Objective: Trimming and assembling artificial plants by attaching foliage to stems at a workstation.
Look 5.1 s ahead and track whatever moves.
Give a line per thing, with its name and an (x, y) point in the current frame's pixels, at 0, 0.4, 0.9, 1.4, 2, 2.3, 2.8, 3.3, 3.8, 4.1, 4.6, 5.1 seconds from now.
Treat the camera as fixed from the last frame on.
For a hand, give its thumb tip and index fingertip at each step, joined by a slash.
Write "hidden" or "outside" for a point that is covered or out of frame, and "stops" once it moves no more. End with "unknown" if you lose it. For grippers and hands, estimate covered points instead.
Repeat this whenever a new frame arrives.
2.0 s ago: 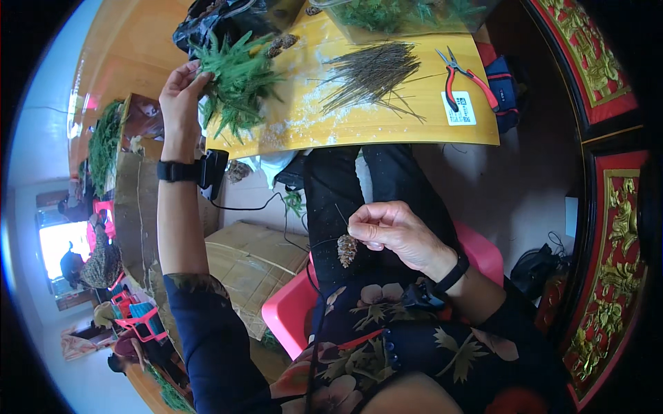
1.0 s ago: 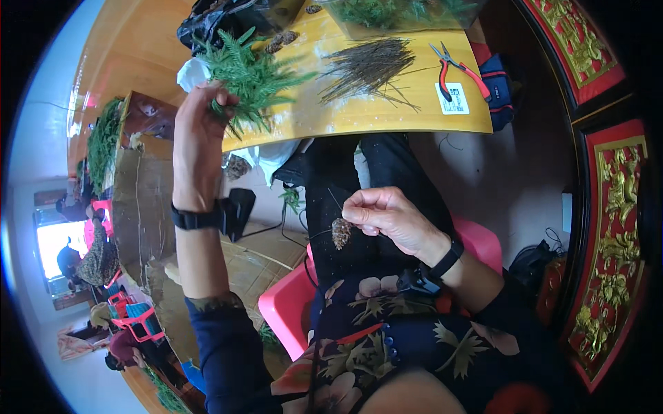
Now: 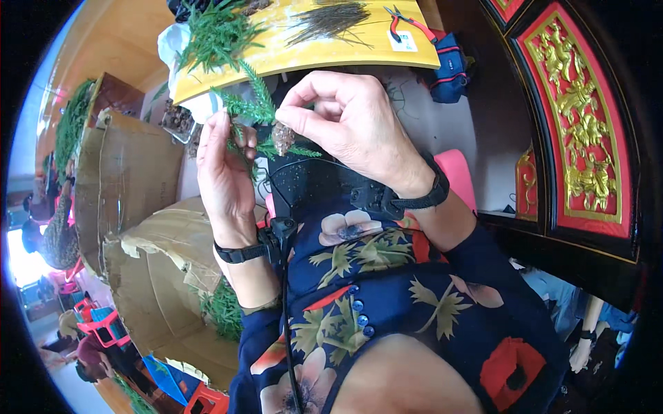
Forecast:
pine cone with wire stem: (282, 137) (295, 115) (299, 100) (291, 140) (299, 148) (300, 142) hidden hidden hidden hidden hidden hidden
green artificial pine sprig: (261, 119) (270, 147) (261, 155) (264, 116) (267, 110) (267, 109) (270, 110) (271, 114) (270, 119) (271, 120) (270, 122) (268, 128)
left hand: (225, 120)/(231, 113) (222, 125)/(226, 128) (217, 132)/(222, 132) (233, 121)/(244, 114) (235, 123)/(246, 115) (203, 127)/(245, 112) (243, 125)/(257, 114) (248, 125)/(258, 116) (243, 127)/(252, 114) (252, 127)/(256, 116) (251, 127)/(257, 113) (245, 130)/(252, 123)
right hand: (289, 117)/(291, 113) (300, 94)/(301, 91) (311, 69)/(318, 79) (290, 114)/(295, 110) (293, 126)/(300, 118) (295, 116)/(303, 110) (299, 122)/(307, 114) (295, 121)/(304, 113) (299, 117)/(309, 111) (294, 120)/(303, 112) (293, 119)/(298, 114) (291, 117)/(290, 110)

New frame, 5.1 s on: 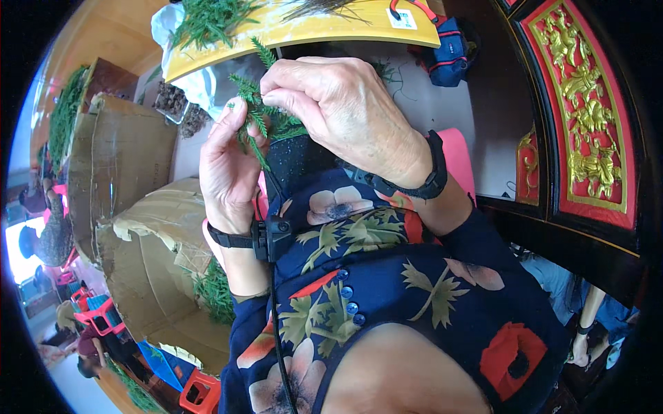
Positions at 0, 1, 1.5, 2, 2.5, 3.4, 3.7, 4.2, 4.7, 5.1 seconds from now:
pine cone with wire stem: hidden (271, 103) (259, 100) (267, 122) (281, 129) hidden hidden (269, 124) (252, 114) (251, 116)
green artificial pine sprig: (258, 107) (255, 104) (240, 84) (280, 110) (292, 119) (259, 115) (287, 101) (275, 102) (251, 96) (258, 111)
red-handled needle-nose pliers: (402, 3) (402, 3) (402, 3) (402, 3) (402, 3) (402, 3) (402, 3) outside (402, 7) (386, 6)
left hand: (233, 109)/(241, 102) (237, 105)/(242, 99) (239, 101)/(229, 95) (248, 106)/(250, 99) (265, 111)/(267, 106) (271, 110)/(269, 101) (283, 98)/(280, 91) (260, 101)/(257, 100) (235, 94)/(234, 91) (233, 95)/(232, 89)
right hand: (280, 93)/(280, 87) (272, 103)/(270, 87) (258, 108)/(254, 86) (277, 74)/(273, 61) (279, 90)/(276, 86) (272, 90)/(267, 82) (278, 80)/(278, 78) (375, 11)/(403, 2) (390, 15)/(418, 15) (385, 14)/(398, 13)

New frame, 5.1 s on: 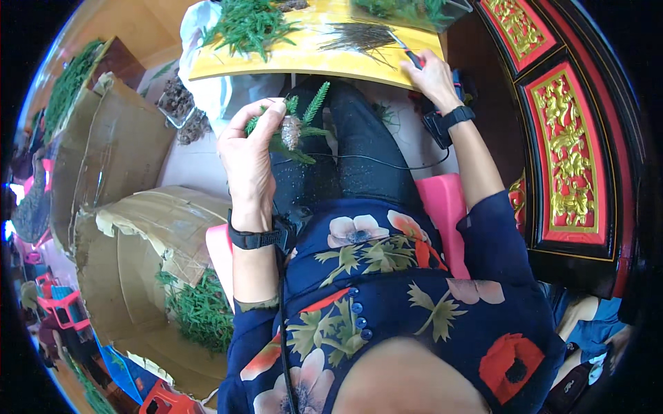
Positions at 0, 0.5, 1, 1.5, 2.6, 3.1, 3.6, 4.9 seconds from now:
pine cone with wire stem: (290, 131) (281, 155) (267, 170) (270, 149) (279, 138) (270, 142) (261, 162) (266, 132)
green artificial pine sprig: (298, 128) (305, 156) (298, 167) (297, 153) (292, 154) (286, 155) (284, 168) (273, 144)
red-handled needle-nose pliers: (411, 55) (324, 101) (317, 106) (317, 101) (311, 92) (319, 89) (316, 101) (300, 105)
left hand: (278, 107)/(277, 101) (271, 129)/(276, 115) (257, 147)/(280, 118) (262, 130)/(273, 109) (272, 110)/(274, 107) (261, 109)/(263, 100) (260, 127)/(269, 118) (256, 106)/(255, 101)
right hand: (408, 62)/(418, 63) (354, 107)/(323, 88) (345, 106)/(309, 94) (334, 112)/(322, 98) (327, 104)/(321, 87) (331, 103)/(324, 81) (327, 113)/(312, 92) (313, 121)/(321, 109)

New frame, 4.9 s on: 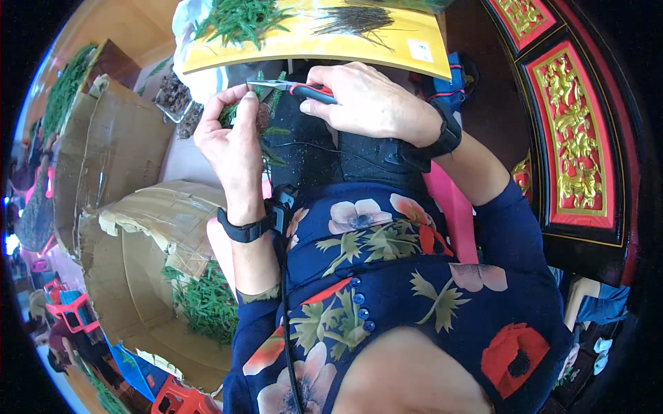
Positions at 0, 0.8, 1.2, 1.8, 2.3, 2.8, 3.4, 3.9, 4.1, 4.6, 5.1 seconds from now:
pine cone with wire stem: (261, 118) (264, 121) (263, 121) (258, 123) (248, 117) hidden hidden hidden hidden hidden hidden
green artificial pine sprig: (268, 130) (271, 136) (275, 138) (269, 146) (261, 142) (243, 123) (245, 122) (249, 122) (251, 122) (229, 110) (224, 113)
red-handled needle-nose pliers: (293, 88) (297, 86) (303, 83) (301, 84) (287, 74) (271, 70) (276, 73) (279, 75) (285, 75) (287, 73) (281, 81)
left hand: (250, 93)/(248, 88) (251, 96)/(249, 90) (258, 95)/(256, 87) (249, 98)/(252, 93) (236, 102)/(244, 93) (244, 99)/(229, 86) (251, 98)/(229, 81) (254, 98)/(216, 74) (256, 99)/(217, 74) (251, 99)/(209, 73) (247, 100)/(198, 77)
right hand: (309, 105)/(317, 92) (314, 102)/(319, 88) (319, 100)/(323, 87) (314, 100)/(316, 80) (307, 66)/(298, 54) (307, 84)/(299, 65) (304, 93)/(298, 77) (302, 97)/(299, 83) (308, 92)/(302, 81) (307, 82)/(307, 67) (295, 97)/(304, 75)

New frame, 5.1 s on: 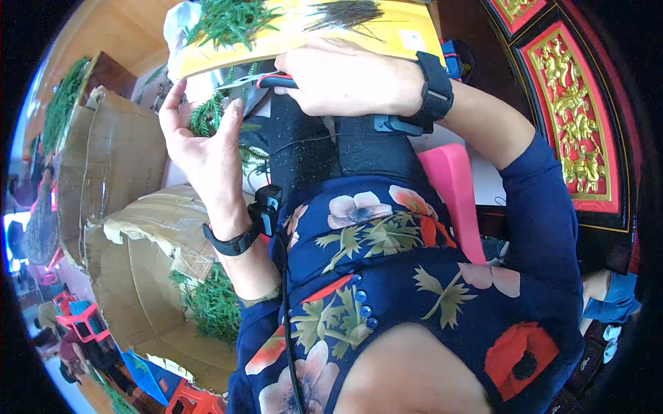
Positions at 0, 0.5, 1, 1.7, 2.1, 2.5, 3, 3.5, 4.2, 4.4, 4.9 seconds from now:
green artificial pine sprig: (215, 116) (238, 119) (247, 77) hidden hidden hidden hidden hidden hidden hidden hidden
red-handled needle-nose pliers: (261, 80) (259, 72) (282, 37) (414, 13) (402, 16) (411, 22) stops
small frosted pine cone: hidden hidden outside outside outside outside outside outside outside outside (240, 3)
left hand: (238, 101)/(188, 83) (238, 99)/(205, 83) (240, 96)/(216, 79) (253, 98)/(227, 79) (264, 102)/(238, 81) (265, 100)/(240, 80) (246, 106)/(221, 87) (298, 86)/(298, 75) outside (281, 2)/outside (246, 7)/outside
right hand: (286, 94)/(294, 72) (275, 93)/(288, 84) (291, 57)/(309, 53) (398, 19)/(420, 19) (383, 25)/(403, 16) (369, 26)/(374, 27) (384, 21)/(383, 22) (343, 70)/(341, 70) (347, 94)/(341, 90) (343, 103)/(336, 100) (349, 79)/(344, 77)

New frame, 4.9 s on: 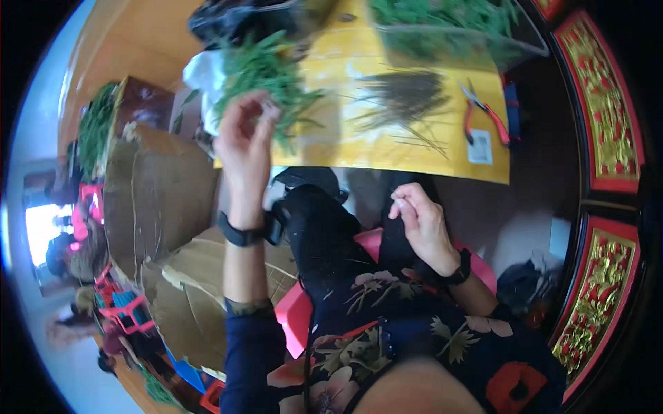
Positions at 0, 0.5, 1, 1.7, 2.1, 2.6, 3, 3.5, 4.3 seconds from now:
thin brown wire: hidden (302, 237) (283, 291) hidden hidden (270, 319) (276, 337) (285, 326) (293, 330)
small frosted pine cone: (267, 109) (276, 255) (273, 303) (271, 321) (278, 319) (258, 323) (265, 321) (269, 317) (282, 323)
left hand: (276, 112)/(265, 94) (286, 256)/(276, 240) (282, 300)/(273, 283) (280, 320)/(273, 309) (286, 318)/(279, 307) (269, 323)/(247, 309) (278, 323)/(255, 308) (282, 319)/(257, 305) (261, 325)/(268, 311)
right hand: (400, 201)/(396, 197) (319, 238)/(309, 234) (297, 291)/(287, 289) unknown

